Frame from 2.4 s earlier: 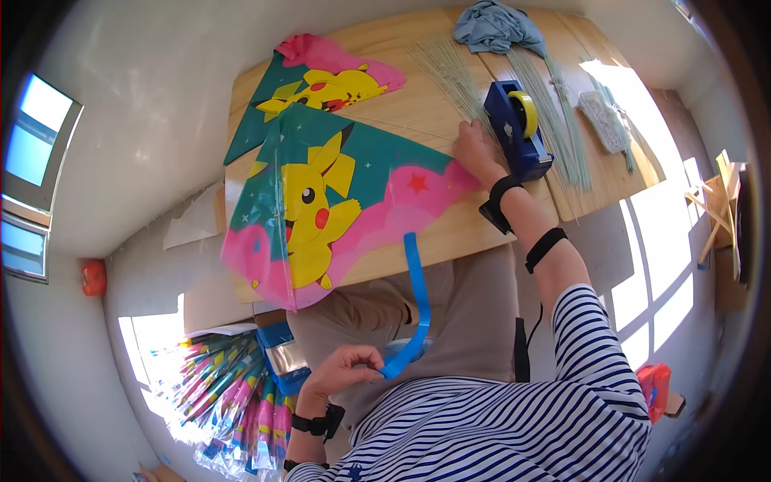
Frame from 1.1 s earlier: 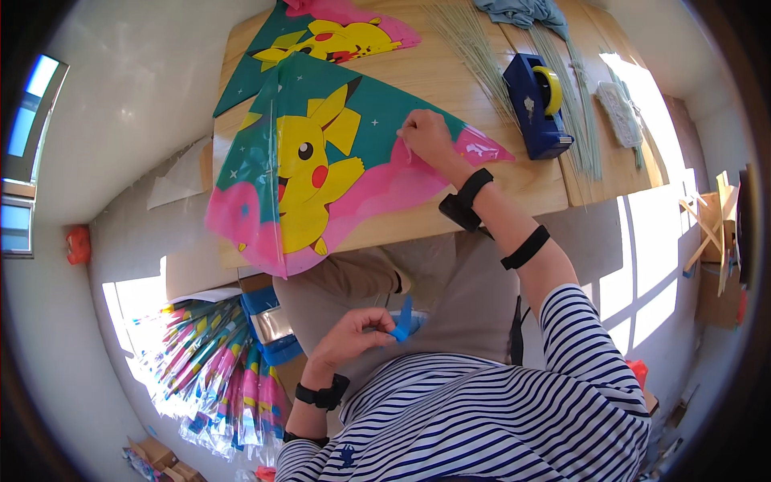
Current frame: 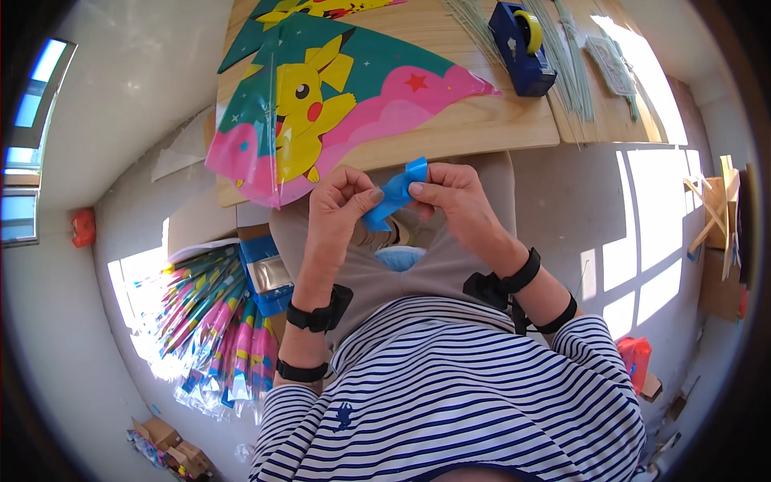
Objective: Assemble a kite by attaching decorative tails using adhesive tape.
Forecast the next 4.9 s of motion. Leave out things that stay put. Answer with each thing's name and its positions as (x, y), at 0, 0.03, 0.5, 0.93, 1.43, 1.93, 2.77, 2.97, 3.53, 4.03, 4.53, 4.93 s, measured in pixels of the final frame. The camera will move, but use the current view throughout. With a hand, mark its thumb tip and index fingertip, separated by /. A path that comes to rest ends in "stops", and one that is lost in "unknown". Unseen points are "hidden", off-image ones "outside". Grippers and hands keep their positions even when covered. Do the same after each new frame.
blue ribbon tail: (396, 193) (397, 193) (400, 164) (416, 176) (405, 174) (389, 178) hidden hidden (463, 177) (521, 211) (477, 197) (481, 195)
blue ribbon tail: hidden hidden hidden hidden hidden (406, 186) outside stops
blue ribbon tail: hidden hidden hidden hidden hidden hidden (352, 220) (353, 199) (368, 180) (299, 82) (323, 57) (323, 57)
left hand: (382, 190)/(374, 189) (382, 188)/(375, 189) (360, 180)/(358, 164) (405, 193)/(402, 168) (409, 195)/(393, 175) (397, 195)/(376, 171) (357, 244)/(354, 232) (367, 216)/(360, 207) (381, 179)/(377, 168) (260, 10)/(254, 6) (469, 175)/(472, 176) (472, 169)/(468, 144)
right hand: (410, 185)/(404, 188) (411, 185)/(405, 188) (431, 171)/(426, 175) (418, 177)/(423, 183) (409, 181)/(413, 180) (411, 172)/(416, 175) (454, 3)/(462, 5) (433, 42)/(441, 63) (469, 148)/(462, 154) (518, 190)/(509, 196) (489, 188)/(475, 189) (498, 190)/(480, 197)

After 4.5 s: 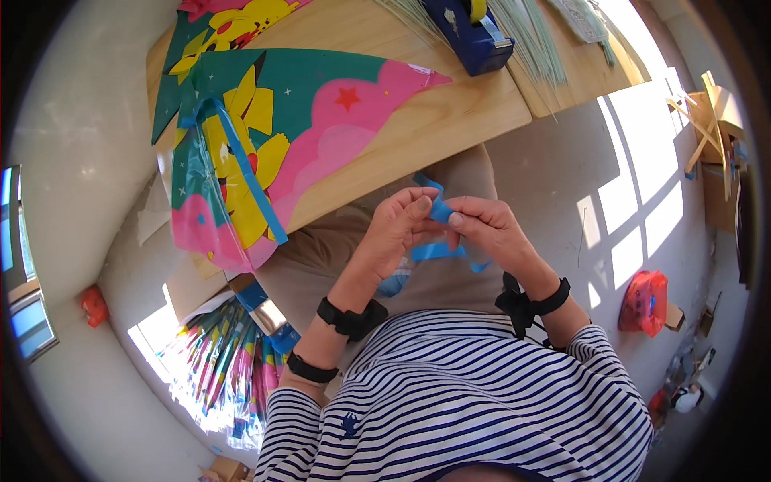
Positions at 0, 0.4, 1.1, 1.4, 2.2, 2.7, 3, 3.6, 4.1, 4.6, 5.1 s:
teal and pink Pikachu kite: (263, 135) (263, 135) (261, 133) (259, 115) (253, 121) stops
blue ribbon tail: (443, 222) (446, 225) (467, 196) (446, 195) (403, 194) (409, 202) (408, 201) (446, 199) (446, 199) (440, 204) (428, 230)
left hand: (428, 200)/(435, 191) (428, 202)/(417, 173) (299, 155)/(260, 138) (284, 160)/(252, 131) (388, 173)/(381, 148) (384, 166)/(374, 154) (375, 165)/(372, 159) (373, 212)/(371, 197) (427, 217)/(423, 192) (404, 207)/(410, 153) (401, 211)/(406, 146)
right hand: (454, 214)/(438, 215) (463, 215)/(447, 219) (459, 172)/(447, 161) (450, 189)/(432, 168) (417, 210)/(401, 192) (428, 219)/(422, 214) (432, 216)/(426, 211) (473, 189)/(471, 183) (463, 188)/(462, 180) (458, 197)/(452, 185) (436, 230)/(411, 210)

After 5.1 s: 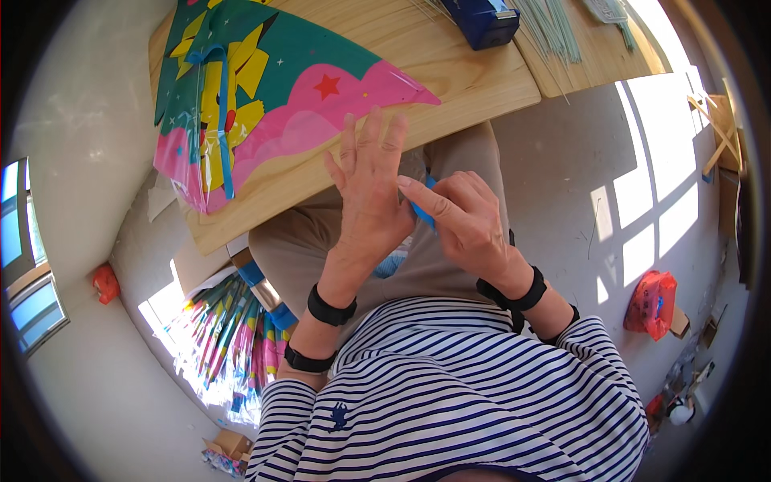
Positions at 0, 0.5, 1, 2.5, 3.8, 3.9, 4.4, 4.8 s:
blue ribbon tail: (423, 207) (410, 174) (433, 172) (417, 197) (398, 143) (398, 143) (419, 138) (423, 131)
left hand: (398, 186)/(402, 117) (401, 184)/(398, 135) (403, 182)/(395, 183) (421, 214)/(412, 196) (403, 155)/(398, 145) (403, 156)/(398, 146) (383, 119)/(377, 101) (410, 156)/(416, 125)
right hand: (434, 208)/(404, 184) (430, 210)/(395, 184) (435, 203)/(405, 175) (448, 210)/(429, 164) (418, 168)/(411, 144) (419, 170)/(413, 151) (432, 155)/(437, 157) (433, 144)/(437, 151)

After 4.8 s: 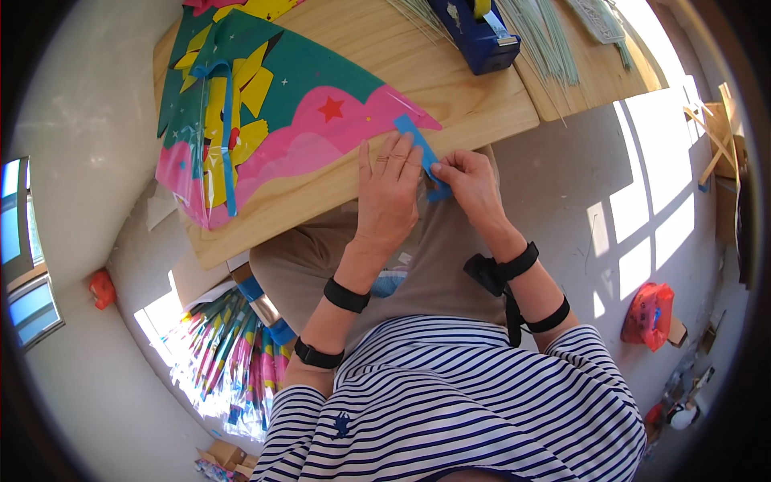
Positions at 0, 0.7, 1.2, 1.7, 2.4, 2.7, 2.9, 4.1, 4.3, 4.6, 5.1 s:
left hand: (412, 179)/(419, 148) (417, 170)/(420, 140) (414, 168)/(416, 136) (408, 167)/(409, 132) (422, 161)/(414, 128) (418, 159)/(412, 129) (420, 161)/(412, 131) (418, 161)/(404, 130) stops
right hand: (434, 167)/(438, 173) (434, 162)/(438, 166) (435, 159)/(440, 163) (437, 161)/(442, 166) (453, 163)/(455, 156) (428, 137)/(410, 119) (428, 137)/(412, 119) (498, 26)/(501, 33) (499, 28)/(502, 37) (506, 48)/(504, 53) (515, 61)/(505, 64)

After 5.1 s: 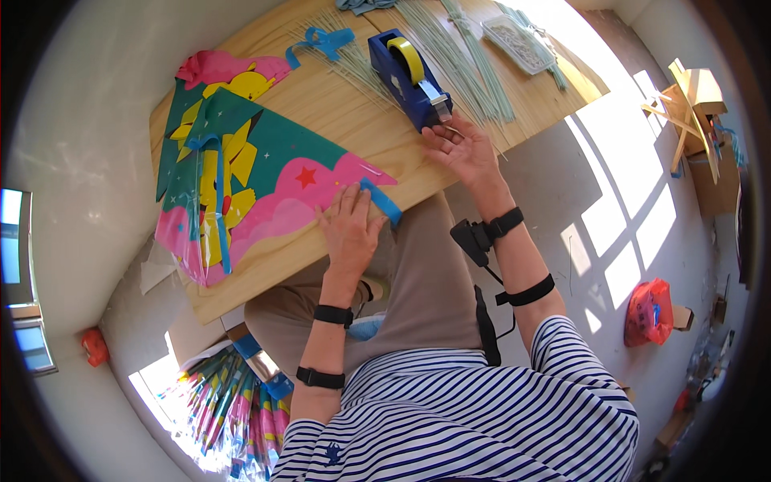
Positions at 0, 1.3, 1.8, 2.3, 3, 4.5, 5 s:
piece of clear tape: hidden (445, 111) (431, 120) (366, 161) (346, 172) (351, 148) (348, 175)
right hand: (454, 114)/(447, 119) (446, 118)/(447, 125) (440, 126)/(442, 129) (376, 155)/(376, 156) (362, 174)/(361, 177) (367, 140)/(365, 140) (369, 166)/(365, 171)

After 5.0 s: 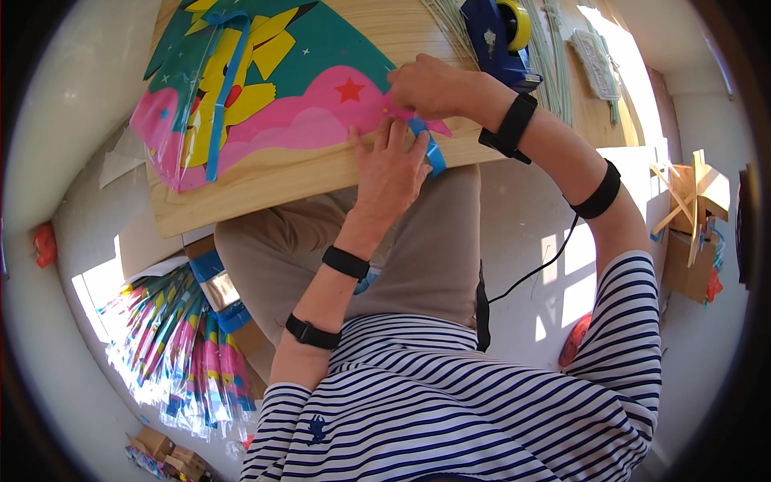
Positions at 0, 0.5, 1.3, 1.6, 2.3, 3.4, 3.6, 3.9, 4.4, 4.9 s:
piece of clear tape: (393, 106) (391, 112) (392, 114) (392, 115) (402, 101) (419, 119) stops
left hand: (426, 167)/(426, 134) (426, 167)/(426, 133) (427, 166)/(426, 133) (426, 166)/(427, 133) (423, 168)/(425, 135) (419, 165)/(421, 132) (414, 167)/(418, 134) (413, 167)/(416, 136) (370, 173)/(365, 142) (240, 170)/(216, 149)
right hand: (420, 105)/(414, 109) (411, 110)/(405, 112) (411, 113)/(404, 113) (411, 109)/(404, 111) (404, 87)/(407, 79) (421, 117)/(435, 115) (420, 120)/(433, 118) (421, 120)/(431, 113) (425, 120)/(441, 118) (426, 122)/(442, 114)

